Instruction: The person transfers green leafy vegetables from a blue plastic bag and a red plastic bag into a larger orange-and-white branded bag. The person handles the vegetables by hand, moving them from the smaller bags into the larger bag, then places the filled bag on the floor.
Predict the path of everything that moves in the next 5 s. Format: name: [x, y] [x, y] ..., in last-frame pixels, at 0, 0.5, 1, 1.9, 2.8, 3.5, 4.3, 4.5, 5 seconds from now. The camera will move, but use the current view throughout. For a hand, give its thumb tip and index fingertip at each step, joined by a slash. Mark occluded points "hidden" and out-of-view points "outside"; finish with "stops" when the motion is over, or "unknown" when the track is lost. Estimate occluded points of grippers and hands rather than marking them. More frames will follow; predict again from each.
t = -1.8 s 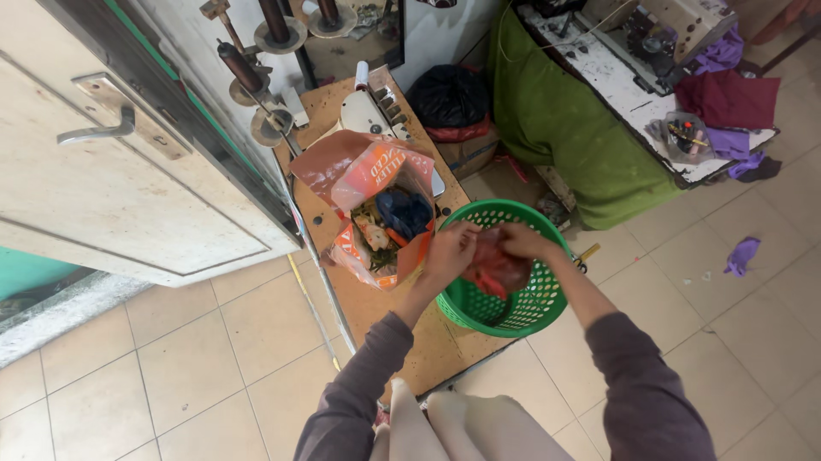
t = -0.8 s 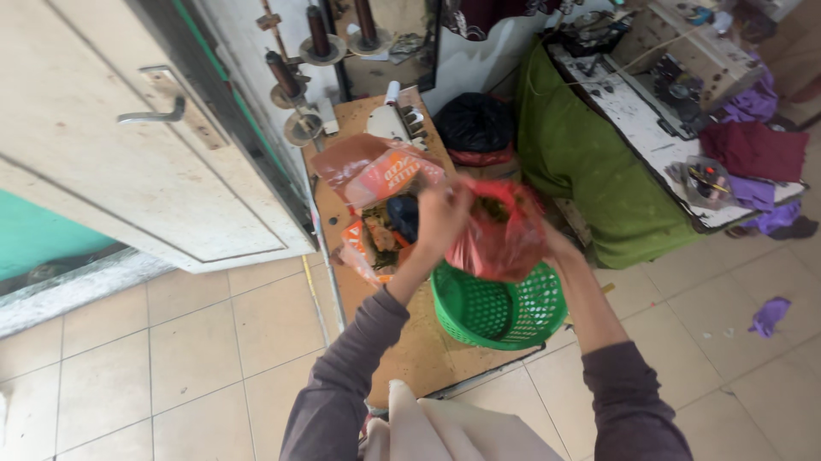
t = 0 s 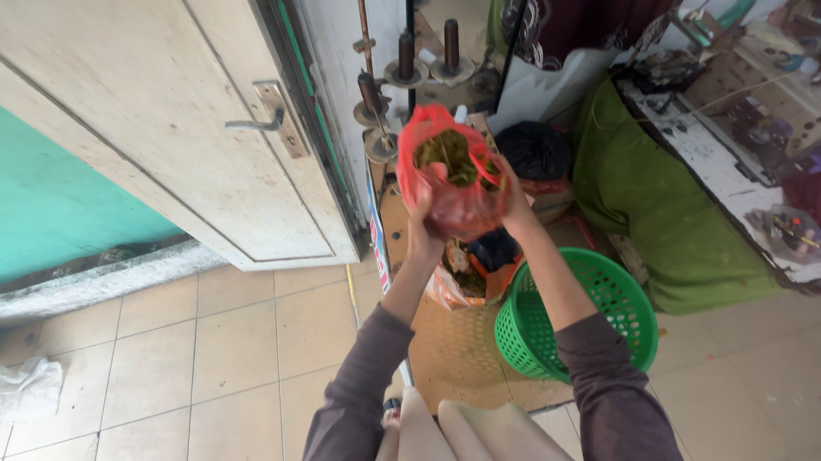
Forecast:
red plastic bag: [452, 177] [442, 168] [434, 176] [480, 186] [423, 185] [425, 188] [388, 182] [393, 182] [399, 186]
green leafy vegetables: [449, 155] [455, 145] [440, 161] [488, 178] [449, 183] [462, 186] [426, 184] [429, 187] [438, 190]
left hand: [421, 196]/[424, 176] [418, 170]/[394, 162] [390, 179]/[396, 169] [434, 167]/[440, 151] [406, 183]/[399, 169] [414, 186]/[400, 169] [372, 181]/[359, 163] [380, 182]/[366, 165] [383, 185]/[371, 168]
right hand: [491, 180]/[495, 153] [482, 159]/[489, 155] [484, 201]/[479, 196] [499, 135]/[496, 128] [506, 133]/[493, 136] [475, 183]/[474, 180] [504, 217]/[494, 210] [482, 253]/[475, 241] [465, 224]/[469, 205]

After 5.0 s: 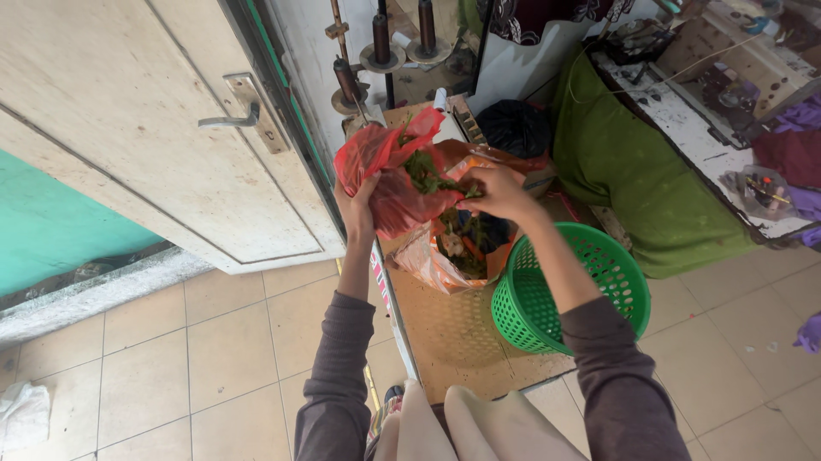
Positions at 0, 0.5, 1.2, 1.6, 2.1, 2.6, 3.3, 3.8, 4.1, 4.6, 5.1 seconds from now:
red plastic bag: [391, 173] [378, 173] [410, 173] [407, 175] [408, 181] [380, 178] [384, 171] [395, 174] [392, 172] [384, 174] [392, 177]
green leafy vegetables: [430, 174] [419, 173] [446, 170] [441, 179] [449, 186] [447, 170] [440, 183] [442, 175] [446, 164] [441, 180] [442, 183]
left hand: [375, 173]/[361, 156] [359, 177]/[346, 157] [395, 174]/[383, 156] [388, 170]/[379, 155] [394, 175]/[382, 160] [355, 175]/[350, 157] [362, 169]/[358, 154] [369, 167]/[366, 154] [367, 165]/[360, 152] [352, 174]/[350, 162] [360, 171]/[365, 162]
right hand: [459, 206]/[462, 187] [491, 217]/[481, 190] [445, 164]/[446, 153] [437, 172]/[445, 165] [444, 164]/[451, 160] [517, 148]/[519, 157] [492, 205]/[497, 209] [476, 188]/[480, 170] [480, 161]/[474, 154] [488, 233]/[487, 214] [507, 197]/[507, 178]

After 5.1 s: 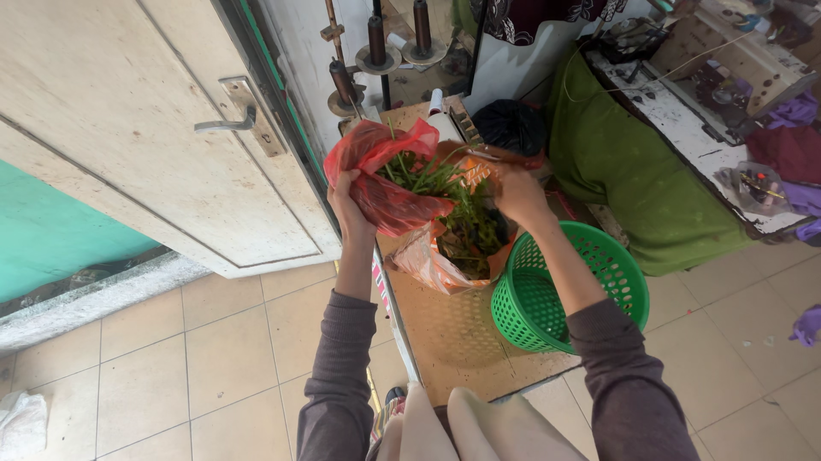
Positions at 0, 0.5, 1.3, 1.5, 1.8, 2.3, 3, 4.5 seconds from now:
red plastic bag: [382, 177] [387, 178] [383, 188] [396, 181] [406, 185] [416, 198] [417, 189] [404, 182]
green leafy vegetables: [434, 182] [448, 170] [428, 181] [425, 174] [436, 179] [438, 191] [438, 182] [421, 179]
left hand: [350, 172]/[355, 163] [352, 172]/[351, 163] [346, 188]/[352, 169] [360, 181]/[366, 165] [401, 178]/[355, 155] [416, 172]/[387, 154] [406, 160]/[381, 157] [372, 155]/[357, 157]
right hand: [498, 194]/[498, 175] [484, 180]/[482, 173] [477, 186]/[475, 151] [428, 195]/[435, 158] [439, 184]/[442, 163] [444, 191]/[438, 171] [433, 180]/[437, 164] [451, 193]/[462, 171]

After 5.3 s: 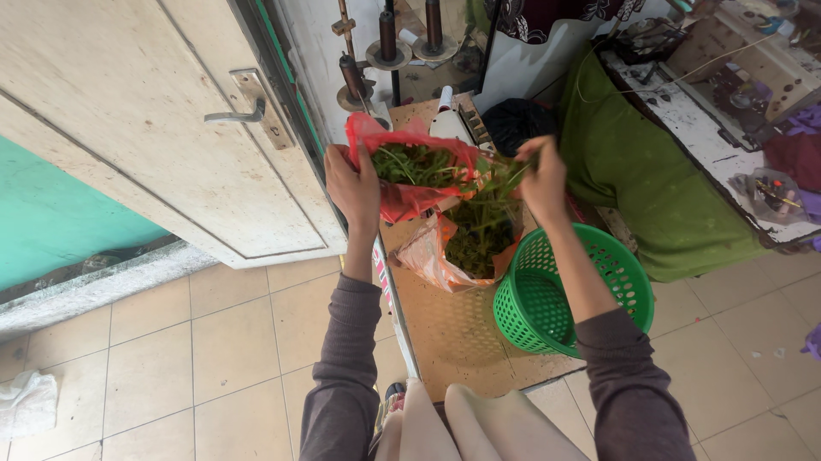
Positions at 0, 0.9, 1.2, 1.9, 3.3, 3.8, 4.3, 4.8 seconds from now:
green leafy vegetables: [449, 173] [432, 172] [422, 170] [429, 171] [439, 174] [439, 173] [424, 167] [433, 165]
left hand: [359, 143]/[350, 157] [363, 148]/[354, 160] [374, 150]/[364, 156] [388, 151]/[378, 158] [352, 152]/[352, 162] [361, 151]/[358, 156] [373, 153]/[370, 155] [379, 151]/[376, 155]
right hand: [527, 166]/[524, 152] [479, 233]/[473, 203] [459, 172]/[455, 156] [430, 175]/[435, 157] [487, 206]/[481, 192] [503, 192]/[484, 166] [434, 194]/[440, 157] [458, 176]/[445, 171]

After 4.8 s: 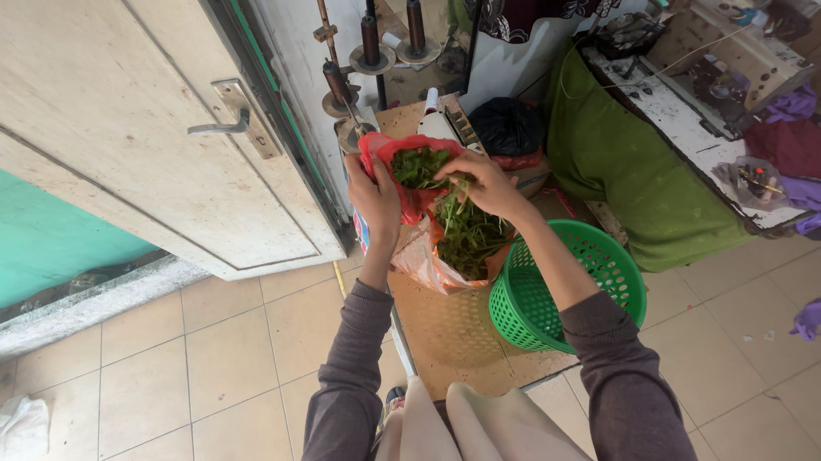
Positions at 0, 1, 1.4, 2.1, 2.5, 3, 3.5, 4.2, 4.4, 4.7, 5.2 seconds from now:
red plastic bag: [408, 173] [424, 168] [416, 148] [422, 161] [425, 176] [422, 178] [414, 157] [412, 174] [418, 175] [394, 172] [392, 165]
green leafy vegetables: [426, 169] [468, 157] [436, 144] [436, 155] [430, 178] [434, 170] [434, 137] [456, 168] [457, 167] [459, 166] [445, 183]
left hand: [373, 157]/[369, 161] [399, 168]/[387, 164] [386, 160]/[371, 161] [390, 168]/[377, 169] [390, 169]/[376, 172] [401, 163]/[387, 147] [405, 186]/[403, 163] [390, 180]/[397, 162] [395, 173]/[403, 161] [365, 173]/[374, 160] [366, 169]/[376, 153]
right hand: [452, 178]/[439, 174] [505, 148]/[512, 140] [470, 225]/[471, 213] [475, 197]/[475, 195] [461, 193]/[449, 167] [448, 178]/[447, 162] [438, 152]/[437, 139] [453, 173]/[462, 141] [443, 177]/[458, 143] [473, 166]/[492, 136] [452, 206]/[469, 176]

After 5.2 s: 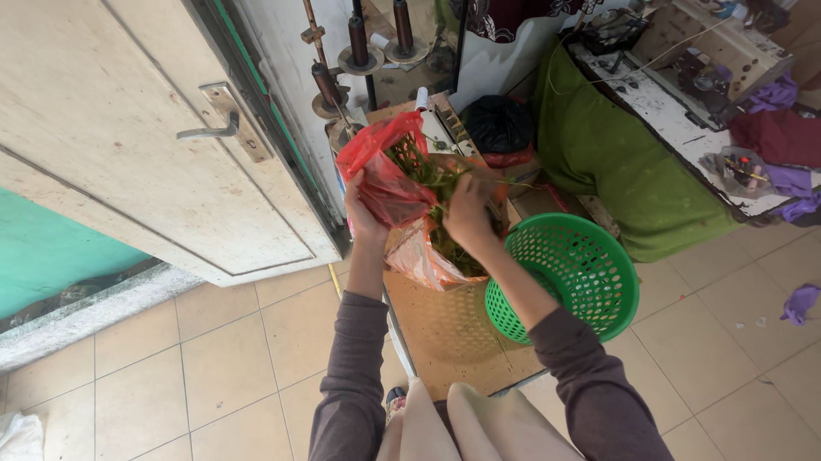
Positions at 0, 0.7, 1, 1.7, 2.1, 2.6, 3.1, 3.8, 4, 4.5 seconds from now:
red plastic bag: [385, 169] [390, 173] [394, 175] [428, 179] [433, 188] [434, 191] [437, 193] [419, 202] [422, 198] [432, 184]
green leafy vegetables: [439, 186] [435, 195] [430, 185] [434, 166] [438, 169] [443, 176] [447, 189] [458, 167] [461, 165] [469, 203]
left hand: [359, 173]/[369, 157] [363, 178]/[371, 163] [361, 178]/[372, 167] [395, 162]/[416, 145] [406, 163]/[425, 162] [401, 164]/[426, 152] [409, 159]/[417, 160] [392, 161]/[393, 159] [421, 207]/[388, 168] [425, 192]/[420, 143]
right hand: [446, 208]/[463, 178] [461, 227]/[452, 214] [475, 226]/[459, 220] [419, 188]/[431, 129] [430, 191]/[437, 147] [435, 195]/[432, 164] [442, 213]/[443, 190] [440, 199]/[454, 186] [452, 182]/[459, 166] [475, 192]/[491, 166]

